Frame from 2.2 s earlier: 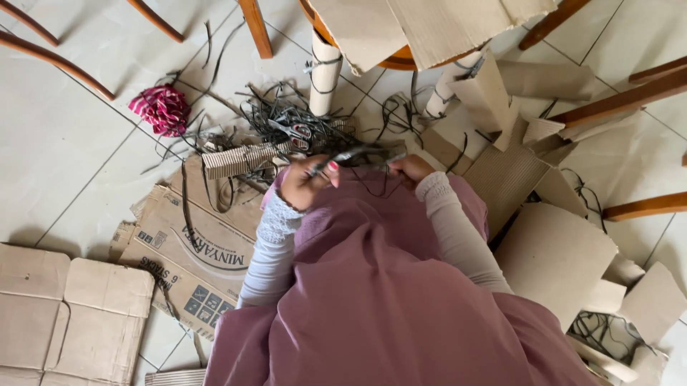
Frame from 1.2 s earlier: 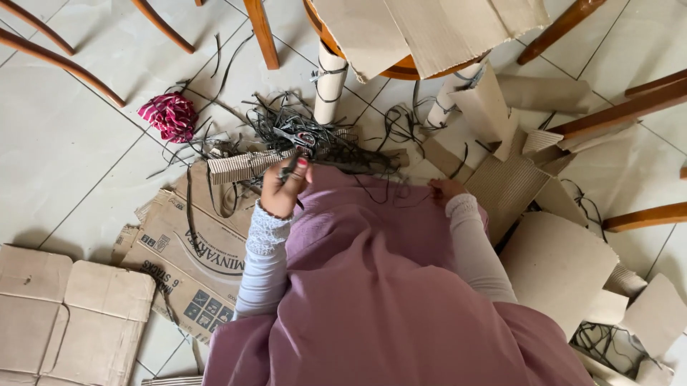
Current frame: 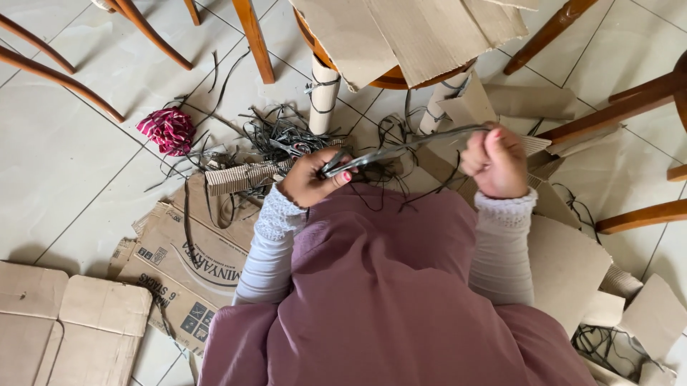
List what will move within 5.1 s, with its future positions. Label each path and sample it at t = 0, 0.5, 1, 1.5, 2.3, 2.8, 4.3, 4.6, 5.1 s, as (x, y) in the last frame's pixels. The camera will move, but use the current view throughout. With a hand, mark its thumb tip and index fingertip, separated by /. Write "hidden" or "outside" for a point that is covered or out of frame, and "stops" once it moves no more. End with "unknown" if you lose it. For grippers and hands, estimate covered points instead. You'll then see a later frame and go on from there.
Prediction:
long dark gray plastic string: (406, 145) (386, 127) (396, 126) (415, 141) outside outside outside outside outside
left hand: (353, 174)/(354, 170) (338, 153)/(313, 105) (384, 171)/(373, 129) (377, 138)/(385, 156) outside outside (323, 2)/outside (258, 27)/(263, 27) (239, 50)/(243, 47)
right hand: (502, 128)/(490, 147) (451, 141)/(441, 149) (428, 152)/(430, 163) (455, 143)/(449, 154) outside outside (353, 1)/(355, 0) outside (312, 5)/outside

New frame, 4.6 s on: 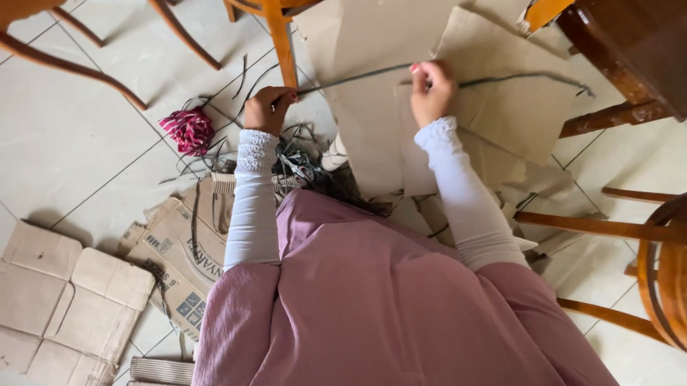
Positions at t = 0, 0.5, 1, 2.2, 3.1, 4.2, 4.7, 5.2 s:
long dark gray plastic string: (408, 66) (375, 60) (389, 50) (413, 52) (423, 2) (391, 23) (432, 97) (417, 67)
left hand: (291, 95)/(296, 94) (270, 115)/(273, 111) (283, 108)/(285, 100) (318, 134)/(318, 127) (303, 95)/(306, 89) (274, 105)/(275, 103) (286, 117)/(290, 123) (302, 124)/(305, 128)
right hand: (421, 68)/(414, 70) (346, 96)/(337, 82) (353, 83)/(358, 62) (354, 76)/(354, 67) (312, 91)/(309, 89) (381, 72)/(387, 49) (376, 216)/(366, 205) (397, 192)/(385, 180)

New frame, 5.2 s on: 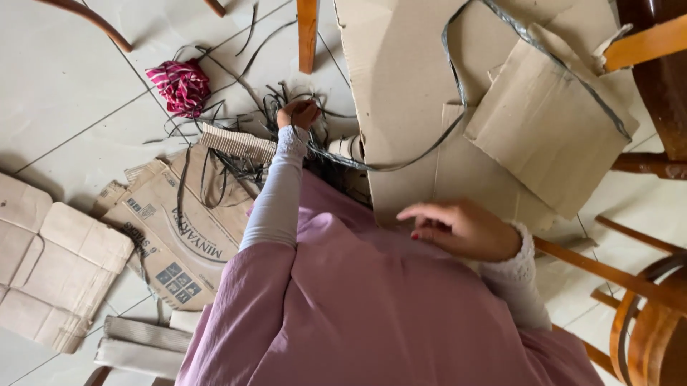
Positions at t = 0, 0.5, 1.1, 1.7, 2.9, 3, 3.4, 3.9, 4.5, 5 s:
long dark gray plastic string: (453, 64) (420, 113) (378, 89) (366, 80) (347, 56) (345, 54) (346, 45) (340, 37) (345, 43) (326, 40)
left hand: (312, 103)/(314, 107) (303, 117)/(310, 117) (327, 112)/(324, 104) (338, 109)/(341, 112) (350, 171)/(349, 163) (376, 195)/(378, 181) (388, 209)/(390, 214) (381, 204)/(382, 209) (380, 206)/(382, 209) (361, 191)/(359, 196)
right hand: (413, 235)/(402, 215) (350, 295)/(341, 280) (335, 271)/(333, 261) (360, 165)/(360, 180) (392, 202)/(387, 200) (400, 216)/(394, 214) (428, 221)/(426, 219) (482, 233)/(478, 238) (441, 183)/(469, 171) (411, 191)/(437, 184)

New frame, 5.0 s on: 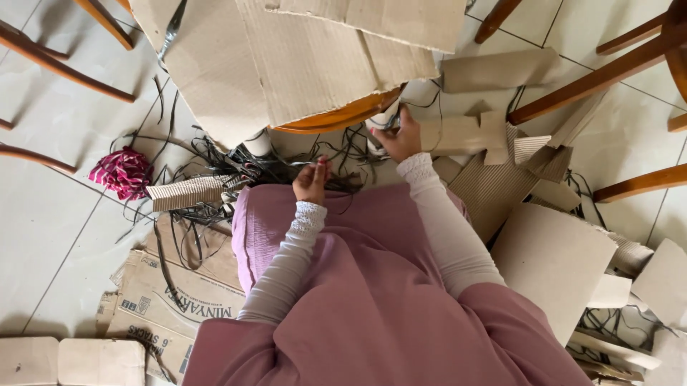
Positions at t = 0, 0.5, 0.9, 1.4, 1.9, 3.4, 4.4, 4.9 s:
long dark gray plastic string: (175, 21) (433, 97) (442, 96) (443, 88) (255, 10) (291, 14) (320, 44) (313, 33)
left hand: (322, 159)/(325, 167) (312, 149)/(318, 148) (339, 138)/(340, 140) (350, 148)/(350, 154) (414, 155)/(410, 149) (415, 168)/(410, 180) (171, 48)/(168, 43) (230, 12)/outside
right hand: (372, 128)/(392, 104) (388, 136)/(384, 134) (382, 132)/(388, 110) (427, 141)/(421, 146) (424, 187)/(418, 198) (405, 135)/(401, 148) (440, 101)/(444, 98) (475, 33)/(469, 46)

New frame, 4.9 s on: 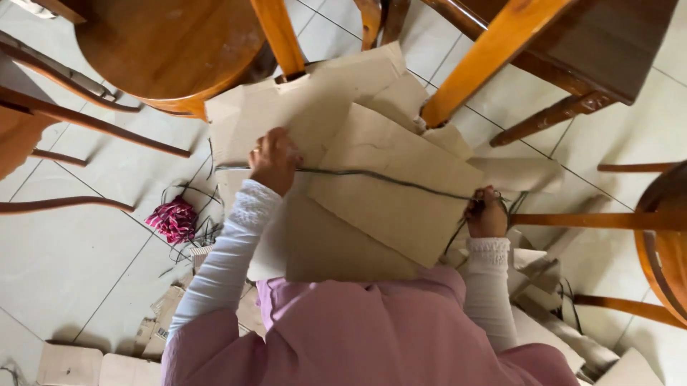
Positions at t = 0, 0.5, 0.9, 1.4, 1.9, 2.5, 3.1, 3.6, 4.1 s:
long dark gray plastic string: (360, 173) (400, 186) (391, 182) (355, 179) (354, 180) (349, 178) stops
left hand: (298, 156)/(291, 143) (389, 188)/(388, 178) (390, 183)/(386, 180) (457, 174)/(459, 167) (482, 184)/(470, 184) (480, 178)/(467, 185) (471, 180)/(468, 181) (476, 175)/(457, 190) (468, 166)/(448, 184)
right hand: (491, 185)/(484, 195) (521, 157)/(511, 176) (541, 147)/(527, 168) (548, 142)/(543, 162) (517, 135)/(513, 153) (468, 193)/(475, 182) (495, 163)/(487, 160) (480, 183)/(486, 168) (488, 191)/(491, 195)

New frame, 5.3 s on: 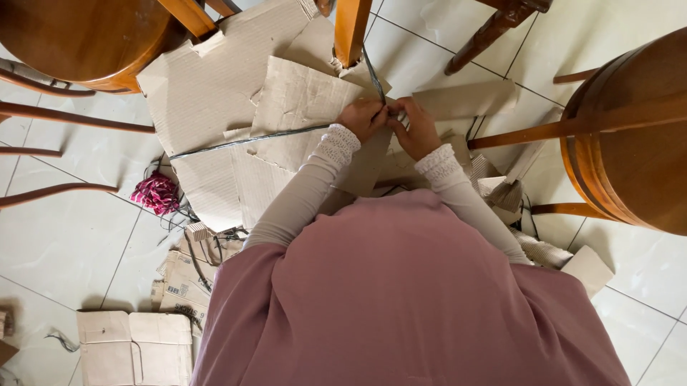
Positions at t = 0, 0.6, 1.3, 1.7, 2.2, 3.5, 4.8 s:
left hand: (389, 108)/(373, 118) (382, 114)/(380, 94) (356, 82)/(366, 98) (319, 77)/(331, 89) (334, 76)/(340, 90) (354, 102)/(358, 106) (367, 108)/(355, 123)
right hand: (389, 118)/(392, 108) (387, 110)/(387, 112) (396, 109)/(393, 110) (395, 111)/(394, 115) (394, 100)/(400, 115) (379, 105)/(386, 114) (373, 119)/(370, 117)

